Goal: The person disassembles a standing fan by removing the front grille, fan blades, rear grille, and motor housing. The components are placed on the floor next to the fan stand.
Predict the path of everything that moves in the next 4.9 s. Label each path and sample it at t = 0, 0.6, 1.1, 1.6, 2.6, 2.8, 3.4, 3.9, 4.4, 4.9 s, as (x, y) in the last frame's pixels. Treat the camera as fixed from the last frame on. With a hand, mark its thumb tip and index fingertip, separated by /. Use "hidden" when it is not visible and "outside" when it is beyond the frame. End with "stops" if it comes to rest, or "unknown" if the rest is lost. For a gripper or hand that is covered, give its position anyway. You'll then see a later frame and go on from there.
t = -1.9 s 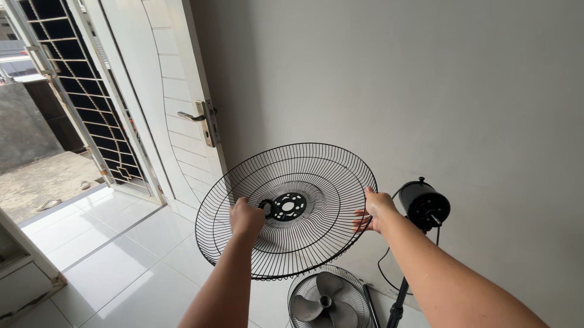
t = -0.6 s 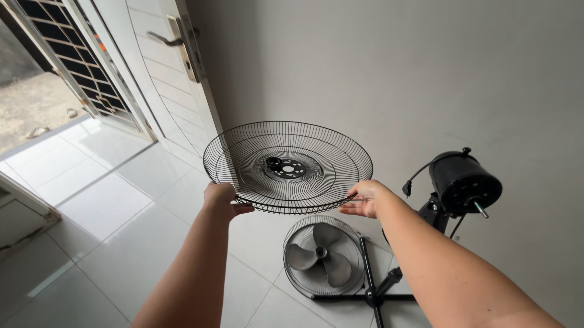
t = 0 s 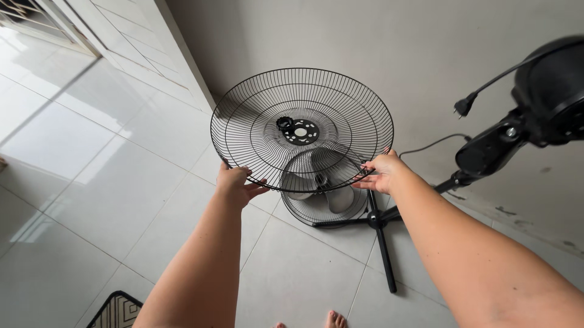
black wire rear fan grille: (301, 131) (316, 159) (321, 171) (321, 182) (492, 189) stops
small black plastic lock nut: (285, 124) (306, 155) (313, 167) (314, 179) (308, 180) stops
left hand: (247, 172)/(236, 157) (277, 189)/(263, 180) (289, 197)/(276, 191) (293, 202)/(289, 199) (285, 157)/(286, 157) (285, 113)/(283, 116) outside outside outside outside
right hand: (369, 165)/(381, 150) (364, 191)/(380, 181) (358, 197)/(372, 190) (358, 206)/(366, 201) (357, 183)/(360, 180) (372, 159)/(370, 155) outside unknown

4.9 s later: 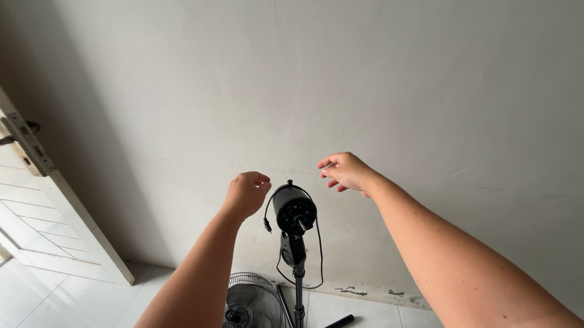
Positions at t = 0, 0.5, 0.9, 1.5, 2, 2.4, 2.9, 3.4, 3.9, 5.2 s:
black power cord with plug: (320, 241) (320, 241) (320, 241) (325, 235) (323, 231) (332, 231) (354, 279) stops
black fan stand with motor head: (293, 246) (293, 246) (293, 246) (302, 251) (306, 252) (304, 253) (304, 252) (303, 252) (304, 251) (299, 246)
left hand: (267, 185)/(267, 182) (284, 191)/(277, 184) (293, 204)/(280, 192) (302, 209)/(291, 202) (306, 210)/(294, 202) (304, 208)/(292, 200) (302, 208)/(291, 200) (300, 206)/(289, 200) stops
right hand: (324, 169)/(319, 167) (321, 184)/(317, 182) (313, 189)/(308, 186) (300, 196)/(296, 182) (300, 170)/(302, 171) (324, 181)/(310, 177) (330, 212)/(319, 213) (321, 221)/(322, 223) (318, 221)/(318, 223) (335, 194)/(339, 197)

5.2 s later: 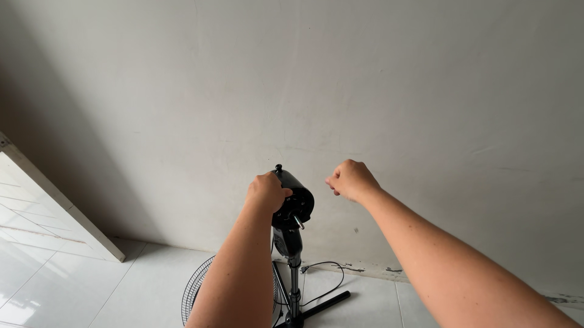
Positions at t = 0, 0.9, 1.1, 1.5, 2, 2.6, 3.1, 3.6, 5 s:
black fan stand with motor head: (288, 239) (295, 233) (297, 237) (295, 236) (290, 240) (290, 228) (283, 215) (283, 214) (290, 241)
left hand: (290, 193)/(276, 194) (291, 190)/(278, 184) (291, 191)/(279, 184) (284, 185)/(276, 181) (294, 273)/(282, 261) (304, 260)/(302, 263) (305, 254)/(299, 258) (303, 256)/(299, 259) (304, 270)/(301, 272)
right hand: (332, 183)/(336, 187) (300, 219)/(308, 229) (297, 224)/(311, 232) (307, 226)/(309, 239) (298, 258)/(299, 241) (305, 292)/(298, 274) (288, 295)/(291, 287) (288, 300)/(288, 295) (289, 300)/(289, 295)

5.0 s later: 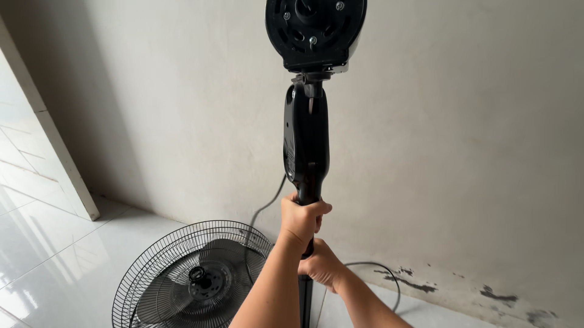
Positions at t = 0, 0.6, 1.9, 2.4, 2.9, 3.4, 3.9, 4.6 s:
black fan stand with motor head: (307, 141) (292, 140) (321, 80) (320, 86) (320, 91) (328, 83) stops
left hand: (327, 198)/(320, 202) (321, 195)/(312, 201) (276, 207)/(272, 195) (337, 290)/(304, 269) (329, 285)/(299, 246) (334, 287)/(294, 252) (326, 280)/(299, 238) (285, 252)/(289, 245)
right hand: (289, 266)/(290, 256) (280, 251)/(288, 247) (290, 236)/(306, 258) (291, 222)/(308, 247) (293, 222)/(307, 247) (297, 220)/(311, 244) stops

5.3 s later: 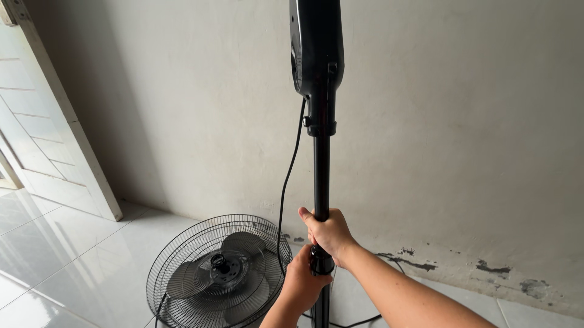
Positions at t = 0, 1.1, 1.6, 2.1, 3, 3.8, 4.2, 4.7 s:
black fan stand with motor head: (318, 68) (328, 61) (334, 62) (335, 69) (328, 86) (325, 125) (320, 175) (316, 175)
left hand: (330, 279)/(318, 248) (337, 276)/(325, 258) (334, 278)/(323, 260) (342, 256)/(317, 234) (324, 259)/(310, 239) (331, 266)/(325, 248) (323, 267)/(316, 246) (320, 260)/(312, 239)
right hand: (299, 209)/(316, 230) (306, 205)/(317, 228) (306, 206)/(320, 229) (309, 210)/(315, 227) (303, 216)/(318, 236) (305, 233)/(309, 249) (302, 236)/(308, 252) (307, 242)/(315, 236)

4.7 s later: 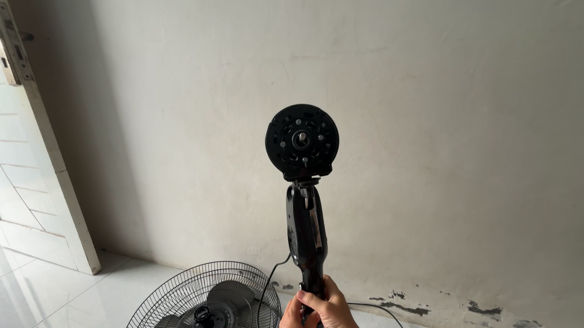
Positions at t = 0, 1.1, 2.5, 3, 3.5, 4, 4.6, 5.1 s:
black fan stand with motor head: (307, 223) (311, 229) (308, 222) (314, 224) (315, 166) (312, 183) (319, 128) (314, 127)
left hand: (314, 310)/(306, 288) (315, 309)/(306, 288) (317, 301)/(310, 295) (323, 304)/(312, 286) (331, 315)/(314, 298) (330, 311)/(310, 293) (331, 327)/(314, 305) (326, 325)/(310, 303)
right hand: (301, 293)/(308, 286) (294, 293)/(305, 283) (295, 289)/(312, 276) (300, 294)/(311, 274) (294, 231)/(307, 224) (294, 239)/(306, 234) (295, 182)/(310, 187) (292, 182)/(307, 186)

